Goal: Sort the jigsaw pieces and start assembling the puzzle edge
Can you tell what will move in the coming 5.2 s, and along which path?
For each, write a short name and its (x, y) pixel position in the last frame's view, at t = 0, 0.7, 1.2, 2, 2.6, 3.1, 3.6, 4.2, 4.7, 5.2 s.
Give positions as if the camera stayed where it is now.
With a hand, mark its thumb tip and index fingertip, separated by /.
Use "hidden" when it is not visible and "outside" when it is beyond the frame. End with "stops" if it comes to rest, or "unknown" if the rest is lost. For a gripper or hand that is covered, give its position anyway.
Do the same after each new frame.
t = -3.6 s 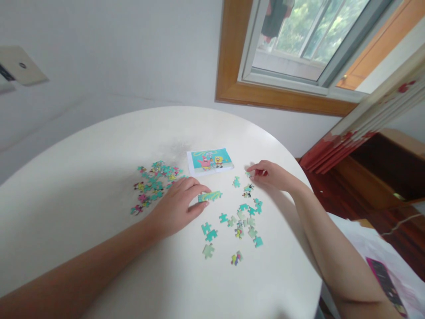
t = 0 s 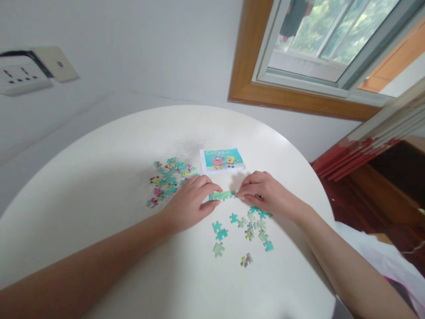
green and teal puzzle piece: hidden hidden (262, 185) (260, 190) (240, 192) stops
right hand: (242, 198)/(237, 199) (266, 180)/(257, 180) (269, 190)/(259, 188) (268, 190)/(263, 192) (246, 195)/(247, 196) (244, 193)/(242, 194) (243, 191)/(237, 192) (243, 191)/(236, 188) (247, 192)/(240, 191) (244, 194)/(239, 191)

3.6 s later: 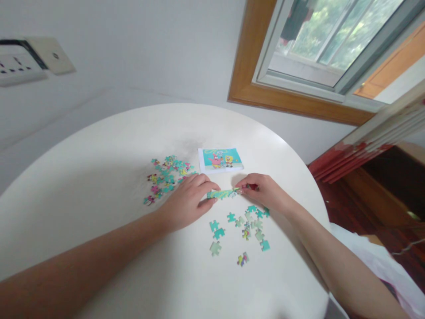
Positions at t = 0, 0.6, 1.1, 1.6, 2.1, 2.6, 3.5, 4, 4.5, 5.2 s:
right hand: (242, 191)/(235, 191) (241, 190)/(235, 187) (245, 192)/(238, 191) (242, 193)/(237, 190) (243, 196)/(236, 196) (249, 189)/(239, 190) (268, 189)/(260, 188) (268, 190)/(261, 189) (266, 186)/(259, 187) (256, 185)/(249, 180)

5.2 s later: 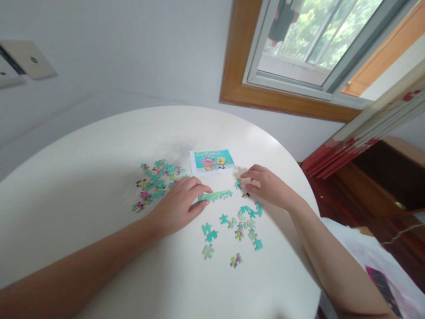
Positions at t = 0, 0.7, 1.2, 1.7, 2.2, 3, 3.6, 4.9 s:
teal puzzle piece: (238, 183) (252, 178) (256, 180) stops
right hand: (248, 185)/(241, 181) (258, 180)/(252, 178) (264, 181)/(260, 181) (261, 182)/(258, 182) (262, 184)/(260, 183) (264, 181)/(259, 179) (240, 203)/(231, 207) (267, 209)/(257, 204)

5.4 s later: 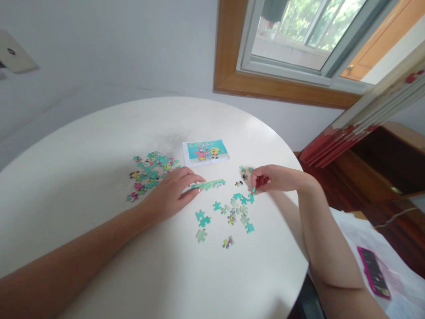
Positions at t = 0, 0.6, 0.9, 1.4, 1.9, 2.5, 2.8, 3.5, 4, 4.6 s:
right hand: (257, 194)/(256, 190) (258, 184)/(255, 184) (246, 187)/(242, 190) (248, 180)/(240, 183) (254, 164)/(246, 165) (253, 165)/(246, 166) (252, 166)/(243, 166) (225, 187)/(218, 179) (228, 185)/(221, 179) (228, 185)/(221, 180)

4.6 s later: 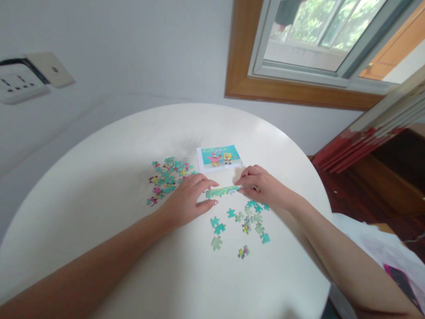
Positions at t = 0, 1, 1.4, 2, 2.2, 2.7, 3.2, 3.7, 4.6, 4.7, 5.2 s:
pale green puzzle piece: (256, 175) (256, 175) (256, 175) (257, 174) (258, 174) (246, 182) (241, 186) stops
right hand: (242, 191)/(235, 186) (256, 176)/(246, 176) (269, 169)/(261, 169) (261, 176)/(257, 174) (262, 176)/(259, 174) (251, 180)/(245, 181) (243, 184)/(241, 186) (246, 182)/(242, 183) (243, 189)/(238, 186) stops

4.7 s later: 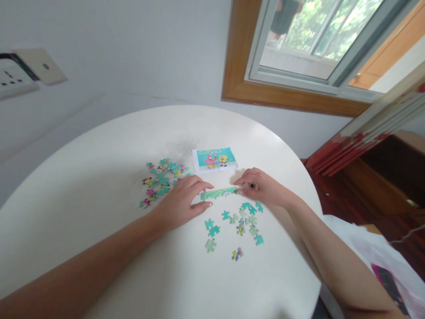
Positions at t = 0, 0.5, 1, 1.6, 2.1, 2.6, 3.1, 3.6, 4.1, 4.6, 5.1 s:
teal puzzle piece: (259, 179) (259, 179) (259, 179) (259, 179) (260, 178) (259, 178) (250, 176) (235, 189) stops
right hand: (240, 190)/(234, 188) (239, 191)/(234, 190) (236, 193)/(232, 190) (264, 170)/(260, 171) (267, 179)/(260, 178) (266, 180)/(262, 178) (255, 178)/(254, 178) (243, 189)/(237, 190) (245, 189)/(238, 189) (238, 192)/(234, 191) (242, 191)/(236, 191)

